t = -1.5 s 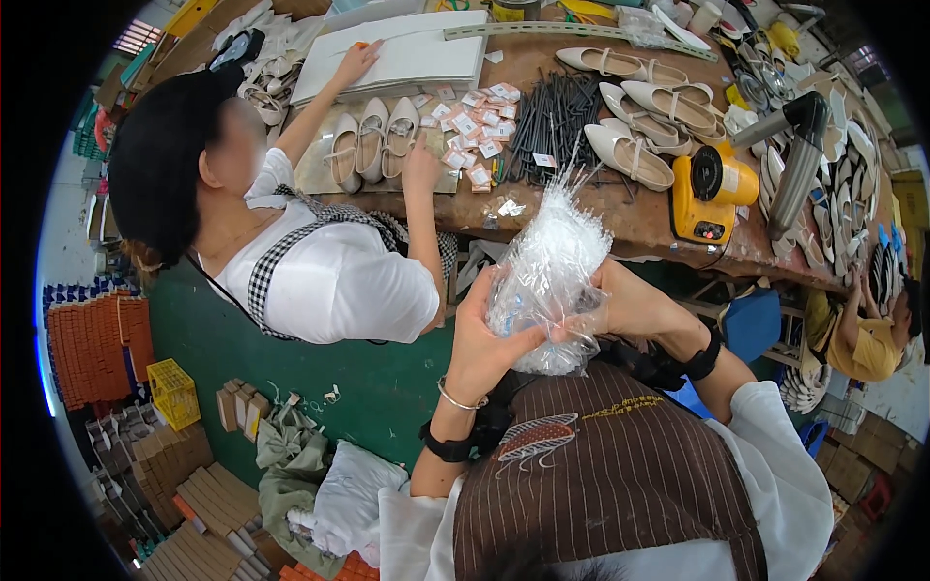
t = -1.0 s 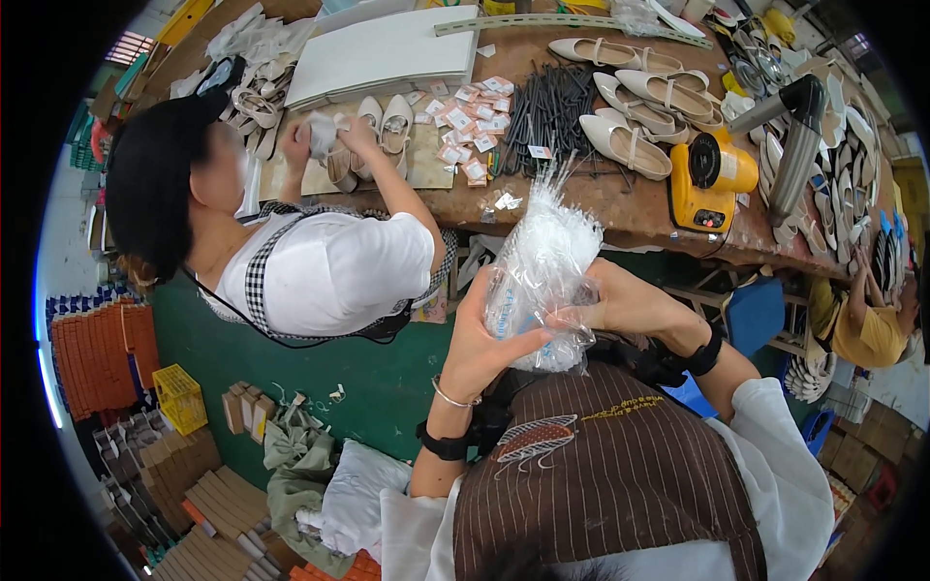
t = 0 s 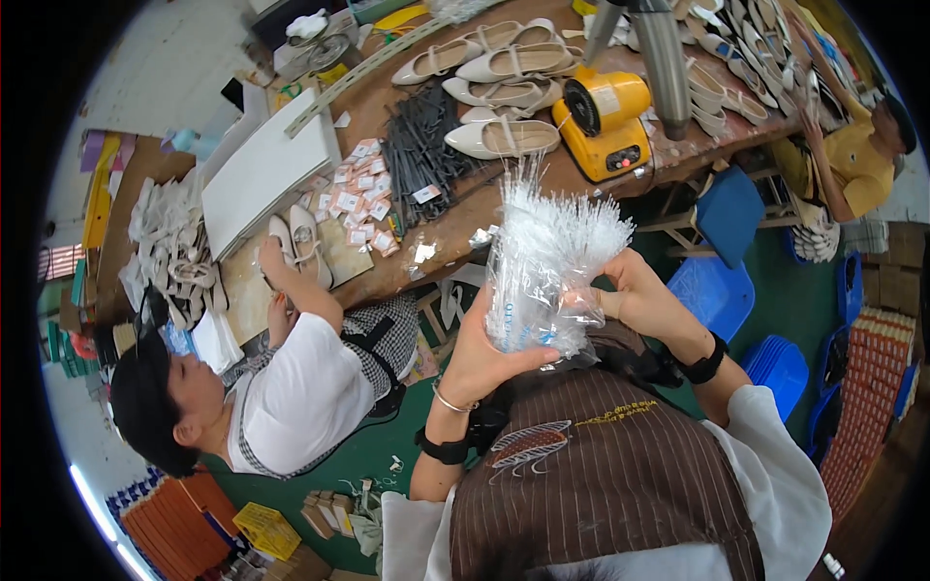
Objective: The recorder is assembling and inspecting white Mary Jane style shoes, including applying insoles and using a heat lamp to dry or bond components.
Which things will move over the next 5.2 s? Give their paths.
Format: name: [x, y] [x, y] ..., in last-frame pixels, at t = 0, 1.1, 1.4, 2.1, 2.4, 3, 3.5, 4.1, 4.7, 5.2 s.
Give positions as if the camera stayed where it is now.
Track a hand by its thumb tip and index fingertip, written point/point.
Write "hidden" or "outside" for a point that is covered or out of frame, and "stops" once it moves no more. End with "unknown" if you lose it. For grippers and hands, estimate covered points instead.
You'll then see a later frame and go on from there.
clear plastic bag of white tag fasteners: [543, 273] [585, 250] [580, 244] [584, 243] [584, 249] [595, 247] [589, 251] [575, 250] [585, 249] [584, 256]
left hand: [558, 356]/[527, 279] [595, 332]/[565, 257] [589, 317]/[553, 250] [597, 302]/[569, 241] [591, 308]/[566, 250] [621, 326]/[582, 253] [598, 324]/[585, 283] [596, 317]/[584, 273] [584, 330]/[565, 257] [588, 300]/[560, 245]
right hand: [565, 298]/[560, 296] [606, 300]/[606, 284] [604, 296]/[603, 280] [600, 291]/[596, 285] [612, 287]/[607, 287] [615, 268]/[609, 265] [617, 283]/[620, 271] [599, 276]/[599, 265] [603, 267]/[618, 277] [600, 279]/[598, 275]

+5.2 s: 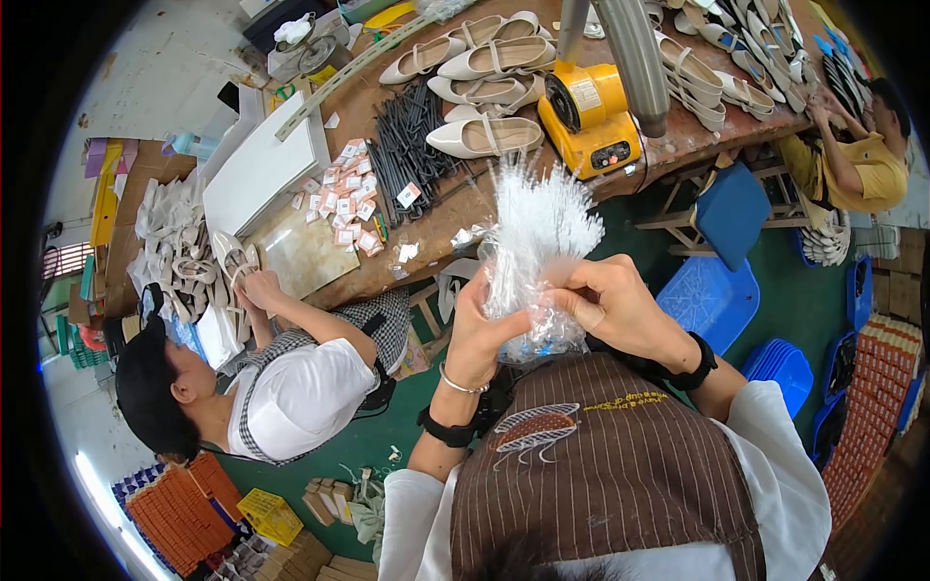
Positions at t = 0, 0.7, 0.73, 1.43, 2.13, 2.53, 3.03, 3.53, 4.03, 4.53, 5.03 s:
clear plastic bag of white tag fasteners: [535, 267] [541, 264] [541, 265] [546, 303] [510, 255] [492, 235] [501, 232] [436, 249] [362, 142] [352, 123] [352, 123]
small bundle of white tag fasteners: hidden hidden hidden [627, 257] [560, 181] [567, 155] [571, 180] [595, 65] [603, 200] [659, 218] [741, 216]
left hand: [535, 314]/[516, 253] [540, 302]/[525, 267] [542, 302]/[525, 267] [560, 364]/[561, 316] [511, 318]/[514, 262] [510, 306]/[501, 245] [534, 295]/[514, 229] [443, 292]/[440, 265] [372, 138]/[359, 139] [409, 137]/[409, 140] [737, 260]/[723, 250]
right hand: [548, 293]/[549, 287] [562, 288]/[555, 283] [563, 288]/[555, 283] [580, 302]/[571, 301] [530, 237]/[524, 256] [516, 210]/[509, 220] [500, 234]/[498, 224] [610, 97]/[603, 133] [625, 235]/[621, 268] [673, 247]/[664, 281] [744, 243]/[733, 249]

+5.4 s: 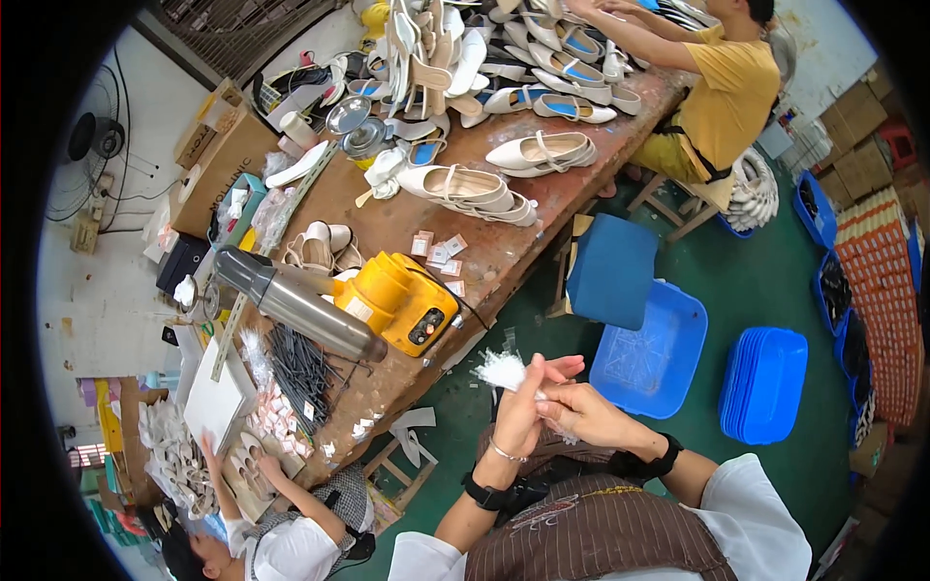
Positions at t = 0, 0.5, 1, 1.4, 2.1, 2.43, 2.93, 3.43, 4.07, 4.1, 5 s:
small bundle of white tag fasteners: [516, 381] [516, 249] [481, 104] [498, 144] stops
stack of four white Mary Jane shoes: [468, 193] [468, 193] [468, 193] [468, 193] [468, 193] [468, 193] [468, 193] [468, 193] [478, 187] [478, 187] [491, 197]
left hand: [534, 355]/[559, 377] [552, 294]/[531, 266] [515, 250]/[506, 251] [548, 286]/[546, 289] [583, 339]/[579, 344] [574, 336]/[570, 341] [559, 321]/[552, 324] [475, 224]/[470, 235] [501, 219]/[473, 207] [499, 218]/[472, 206] [497, 263]/[481, 252]
right hand: [544, 407]/[542, 411] [541, 277]/[544, 295] [513, 105]/[522, 101] [516, 142]/[521, 142] [594, 152]/[563, 133] [594, 155]/[563, 134] [589, 154]/[556, 133] [579, 147]/[550, 132] [575, 136]/[555, 126] [572, 132]/[557, 122] [519, 192]/[505, 198]

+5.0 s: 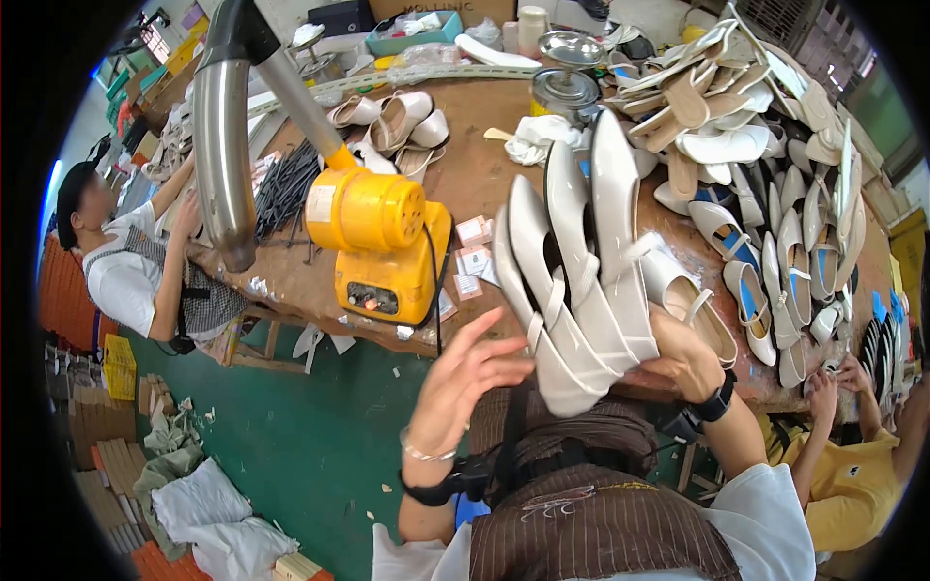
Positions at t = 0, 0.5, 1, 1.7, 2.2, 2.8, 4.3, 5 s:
stack of four white Mary Jane shoes: [578, 283] [369, 419] [329, 358] [309, 367] [285, 370] [289, 389] [306, 345] [274, 346]
left hand: [473, 355]/[492, 315] [336, 471]/[335, 473] [294, 406]/[274, 389] [293, 426]/[267, 418] [299, 446]/[278, 452] [278, 483]/[295, 449] [301, 382]/[317, 347] [276, 390]/[286, 337]
right hand: [614, 317]/[595, 302] [404, 396]/[385, 420] [350, 341]/[330, 361] [334, 345]/[314, 364] [317, 357]/[304, 375] [309, 394]/[310, 400] [558, 303]/[551, 305] [563, 309]/[563, 303]

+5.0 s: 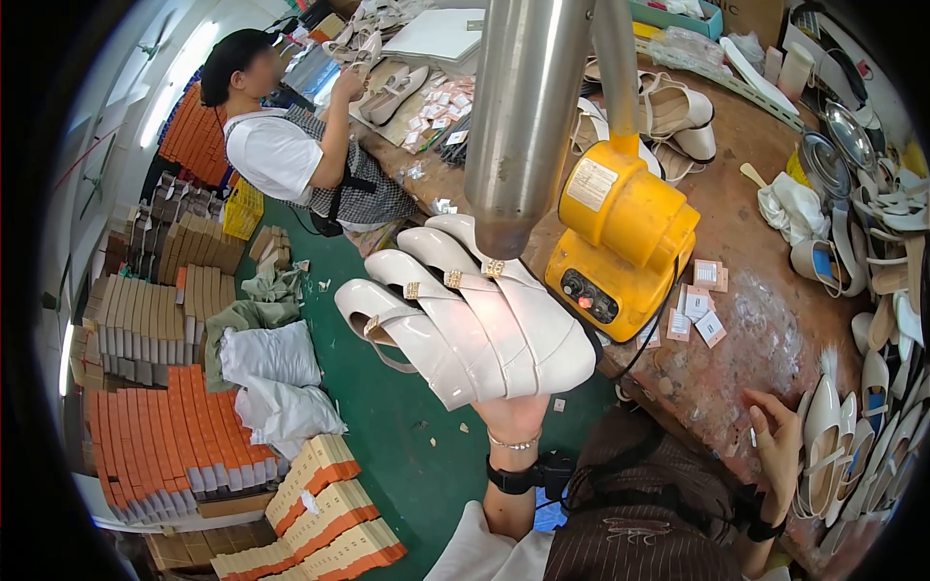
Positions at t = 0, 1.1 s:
stack of four white Mary Jane shoes: [472, 317] [611, 379]
left hand: [451, 359]/[488, 310] [579, 446]/[582, 405]
right hand: [753, 408]/[751, 397] [808, 490]/[823, 469]

